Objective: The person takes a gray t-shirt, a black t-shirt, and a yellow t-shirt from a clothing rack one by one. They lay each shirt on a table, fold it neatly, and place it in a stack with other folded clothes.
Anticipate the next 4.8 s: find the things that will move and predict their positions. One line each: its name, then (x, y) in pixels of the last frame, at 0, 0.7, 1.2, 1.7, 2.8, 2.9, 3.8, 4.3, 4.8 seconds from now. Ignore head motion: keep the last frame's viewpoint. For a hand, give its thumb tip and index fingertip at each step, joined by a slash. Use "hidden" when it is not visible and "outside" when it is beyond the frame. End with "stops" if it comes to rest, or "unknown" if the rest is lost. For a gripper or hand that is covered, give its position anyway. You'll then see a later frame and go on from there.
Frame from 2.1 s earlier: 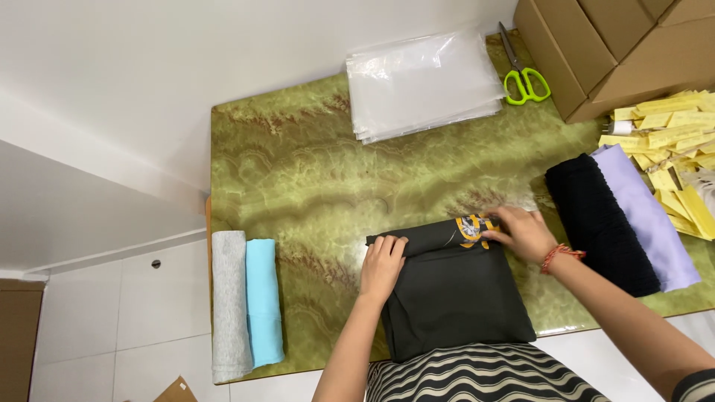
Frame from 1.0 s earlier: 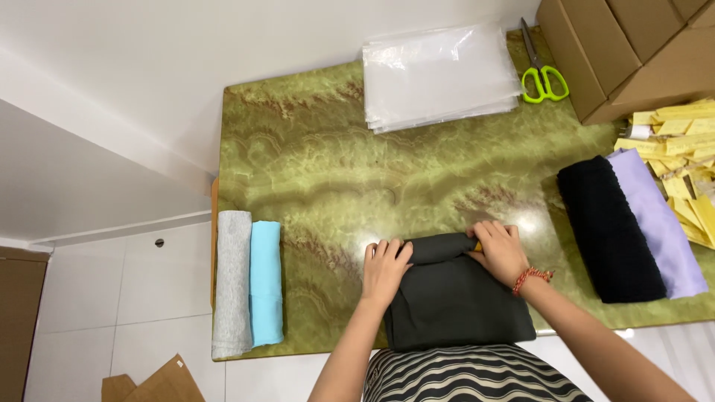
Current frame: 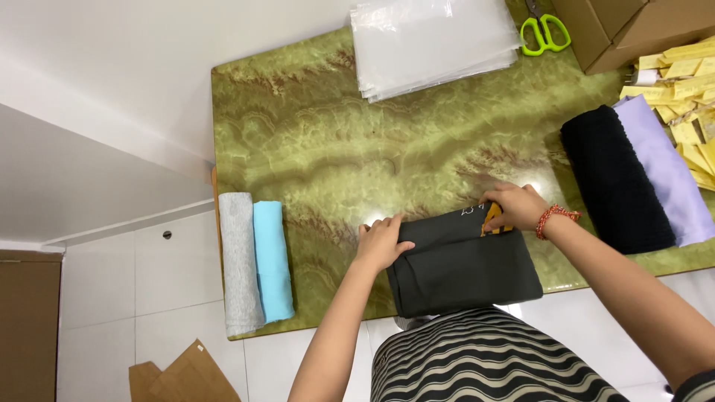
dark gray t-shirt: (464, 262) (459, 236) (459, 252) (460, 249) (461, 239) (458, 237) (467, 237) (461, 245) (428, 216)
left hand: (411, 244)/(401, 220) (401, 199)/(397, 182) (403, 221)/(407, 211) (401, 205)/(393, 181) (407, 225)/(406, 201) (410, 220)/(403, 181) (432, 248)/(433, 221) (430, 248)/(424, 218) (420, 209)/(400, 178)
right hand: (483, 230)/(485, 204) (478, 185)/(474, 161) (471, 207)/(475, 176) (465, 196)/(463, 171) (464, 193)/(458, 172) (461, 189)/(456, 169) (520, 197)/(522, 175) (466, 224)/(457, 204) (449, 211)/(440, 196)

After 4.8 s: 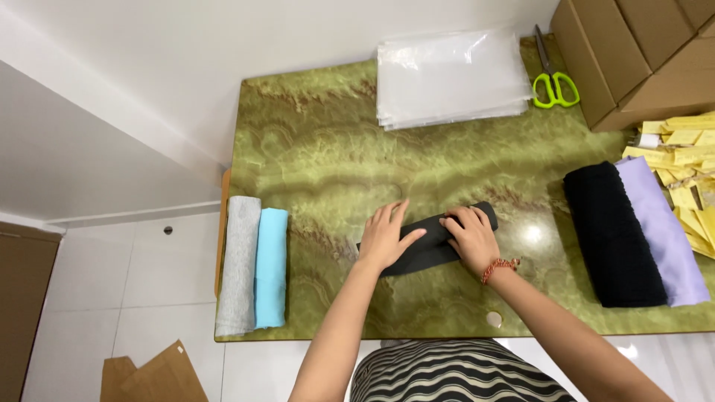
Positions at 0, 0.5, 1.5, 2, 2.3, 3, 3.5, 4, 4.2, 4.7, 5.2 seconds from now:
dark gray t-shirt: (430, 240) (434, 253) (293, 257) (282, 259) (309, 247) (309, 247) hidden hidden hidden hidden hidden
left hand: (423, 232)/(407, 201) (428, 267)/(418, 241) (313, 293)/(301, 272) (307, 291)/(301, 266) (373, 278)/(365, 256) (477, 299)/(471, 271) outside unknown
right hand: (451, 240)/(443, 223) (465, 283)/(446, 253) (357, 271)/(339, 252) (359, 276)/(345, 254) (380, 282)/(369, 258) (576, 348)/(606, 337) outside unknown

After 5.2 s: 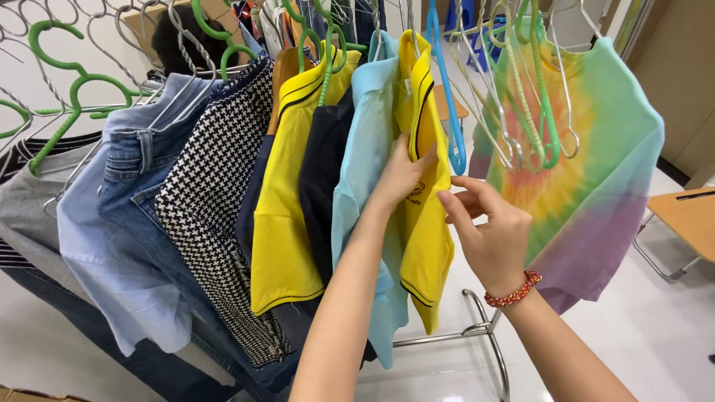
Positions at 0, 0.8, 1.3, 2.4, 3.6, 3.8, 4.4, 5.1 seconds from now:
yellow polo shirt with black trim: (425, 195) (402, 203) (403, 203) (439, 234) (481, 312) (481, 308) (492, 335) (496, 340)
left hand: (446, 145)/(418, 127) (438, 171)/(417, 151) (415, 192)/(408, 165) (420, 143)/(402, 116) (469, 261)/(470, 268) (464, 259)/(453, 262) (459, 275)/(460, 262) (535, 312)/(527, 305)
right hand: (445, 192)/(452, 181) (423, 187)/(425, 192) (417, 190)/(419, 186) (449, 173)/(446, 166) (496, 260)/(484, 258) (515, 263)/(502, 254) (508, 274)/(506, 272) (538, 316)/(522, 300)

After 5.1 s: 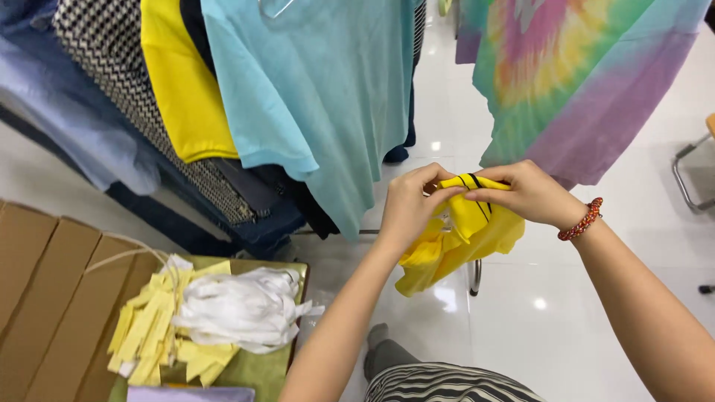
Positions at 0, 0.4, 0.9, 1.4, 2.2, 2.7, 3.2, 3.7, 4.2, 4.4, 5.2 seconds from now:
yellow polo shirt with black trim: (460, 232) (459, 292) (449, 323) (445, 297) (453, 300) (457, 309) (437, 314) (430, 331) (426, 323) (436, 314) (454, 317)
left hand: (462, 190)/(455, 182) (429, 263)/(420, 250) (401, 328)/(395, 306) (385, 321)/(378, 316) (409, 326)/(391, 335) (423, 337)/(418, 340) (396, 293)/(382, 288) (415, 297)/(412, 287) (407, 296)/(408, 283) (420, 297)/(425, 284) (409, 321)/(407, 311)
right hand: (472, 199)/(463, 182) (440, 254)/(429, 249) (443, 287)/(443, 285) (447, 254)/(439, 251) (466, 240)/(459, 227) (470, 227)/(466, 219) (445, 254)/(458, 251) (417, 294)/(420, 288) (435, 304)/(423, 289) (442, 307)/(424, 257) (451, 288)/(442, 273)

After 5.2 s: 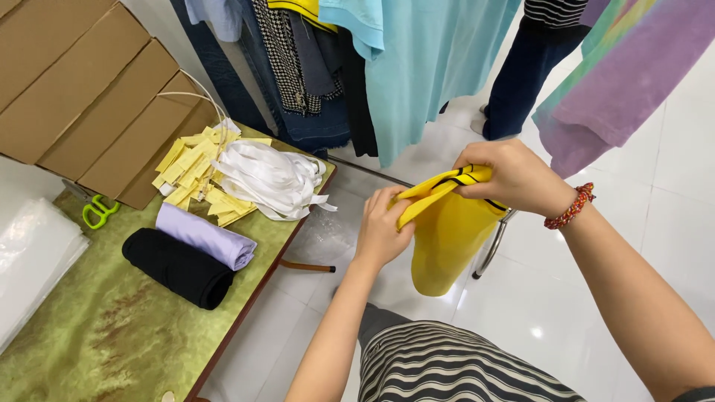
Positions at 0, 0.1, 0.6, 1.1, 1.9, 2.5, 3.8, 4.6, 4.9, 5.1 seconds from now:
yellow polo shirt with black trim: (452, 223) (453, 222) (453, 233) (367, 285) outside outside (57, 389) (63, 380) (67, 388) (63, 392)
left hand: (410, 217)/(412, 207) (409, 223)/(412, 207) (387, 258)/(398, 235) (279, 318)/(280, 309) outside outside outside outside outside outside
right hand: (461, 192)/(459, 176) (467, 192)/(463, 177) (472, 204)/(470, 196) (402, 240)/(395, 232) (241, 303)/(222, 302) outside (5, 307)/(3, 303) (27, 377)/(18, 368) (21, 388)/(12, 370) outside

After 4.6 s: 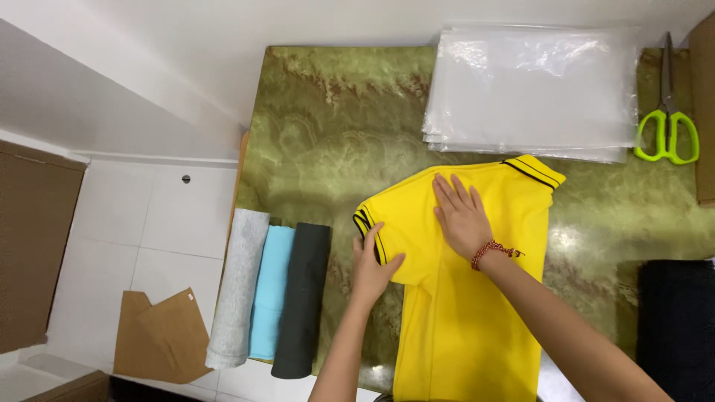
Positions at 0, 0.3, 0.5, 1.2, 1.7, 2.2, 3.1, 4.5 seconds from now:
yellow polo shirt with black trim: (469, 274) (463, 281) (461, 285) (467, 297) (468, 295) (465, 288) (470, 294) (471, 303)
left hand: (404, 252)/(383, 224) (386, 255)/(378, 230) (379, 256)/(370, 228) (420, 302)/(396, 262) (399, 275)/(401, 263) (441, 199)/(425, 183) (441, 209)/(440, 199) (472, 217)/(468, 205)
right hand: (436, 207)/(433, 182) (426, 211)/(431, 181) (409, 283)/(408, 244) (439, 250)/(450, 248) (503, 290)/(507, 278) (551, 178)/(534, 188) (518, 223)/(533, 205) (502, 240)/(501, 212)

